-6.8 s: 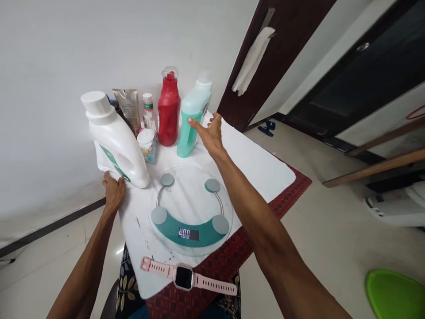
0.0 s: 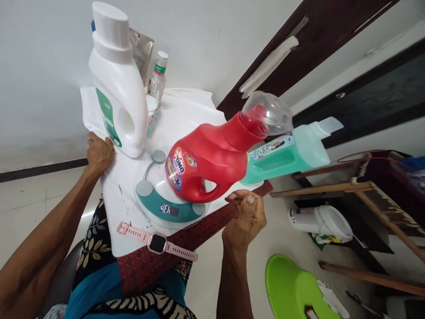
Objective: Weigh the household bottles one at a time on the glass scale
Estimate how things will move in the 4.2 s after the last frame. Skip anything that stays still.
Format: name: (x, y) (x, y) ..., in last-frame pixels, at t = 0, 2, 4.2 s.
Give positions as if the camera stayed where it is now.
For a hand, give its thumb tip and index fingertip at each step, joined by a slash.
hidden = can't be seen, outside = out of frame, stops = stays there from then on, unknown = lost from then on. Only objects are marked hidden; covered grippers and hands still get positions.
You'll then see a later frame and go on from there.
right hand: (249, 195)/(233, 194) (203, 119)/(220, 114) (265, 196)/(239, 186)

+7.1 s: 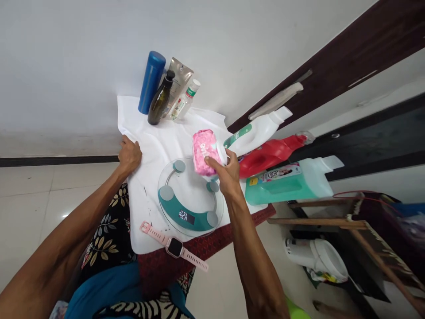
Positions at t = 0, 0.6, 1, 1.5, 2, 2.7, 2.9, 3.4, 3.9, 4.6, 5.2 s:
pink wet wipes pack: (209, 153) (203, 187) (203, 187) (201, 177) (221, 163) (241, 173) stops
dark olive pump bottle: (161, 99) (161, 99) (161, 99) (161, 99) (161, 99) (161, 99) (161, 99) (163, 93) (177, 90) (220, 171) (222, 174)
left hand: (136, 145)/(125, 139) (136, 143)/(124, 138) (158, 149)/(134, 122) (216, 202)/(210, 171) (245, 178)/(232, 148) (259, 190)/(243, 162) (225, 148)/(219, 120) (168, 102)/(157, 93) (188, 108)/(174, 94) (224, 190)/(214, 171) (220, 195)/(209, 165)
right hand: (205, 157)/(219, 149) (233, 201)/(244, 193) (239, 205)/(234, 215) (234, 202)/(231, 211) (234, 202)/(232, 210) (238, 205)/(234, 212) (241, 204)/(234, 212) (241, 201)/(233, 211) (236, 201)/(233, 211) stops

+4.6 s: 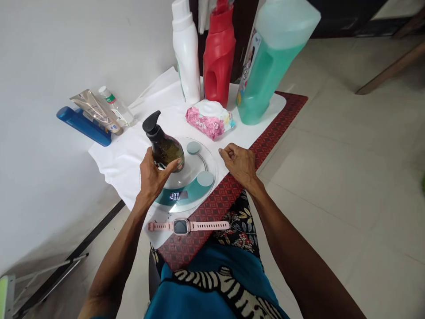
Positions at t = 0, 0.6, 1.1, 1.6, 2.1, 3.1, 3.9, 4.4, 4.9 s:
dark olive pump bottle: (165, 147) (166, 149) (149, 94) (172, 80) stops
blue plastic bottle: (85, 126) (85, 126) (85, 126) (85, 126) (85, 126) (90, 135) (149, 150) (156, 149) (154, 148)
left hand: (179, 159)/(163, 150) (174, 168)/(153, 151) (167, 108)/(152, 106) (179, 95)/(168, 90) (162, 108)/(146, 103) (98, 137)/(88, 140) (160, 164)/(149, 166) (158, 166)/(152, 156) (171, 168)/(157, 160)

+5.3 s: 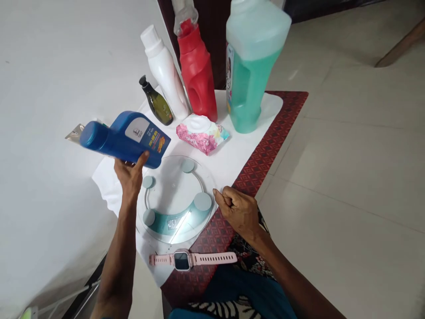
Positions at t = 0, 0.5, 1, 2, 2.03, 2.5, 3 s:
blue plastic bottle: (129, 140) (156, 120) stops
small clear bottle with white cap: (112, 135) (112, 135) (112, 135) (132, 158) (133, 159) (149, 178) (151, 178)
left hand: (149, 152)/(133, 149) (164, 128)/(151, 128) (119, 139)/(102, 141) unknown

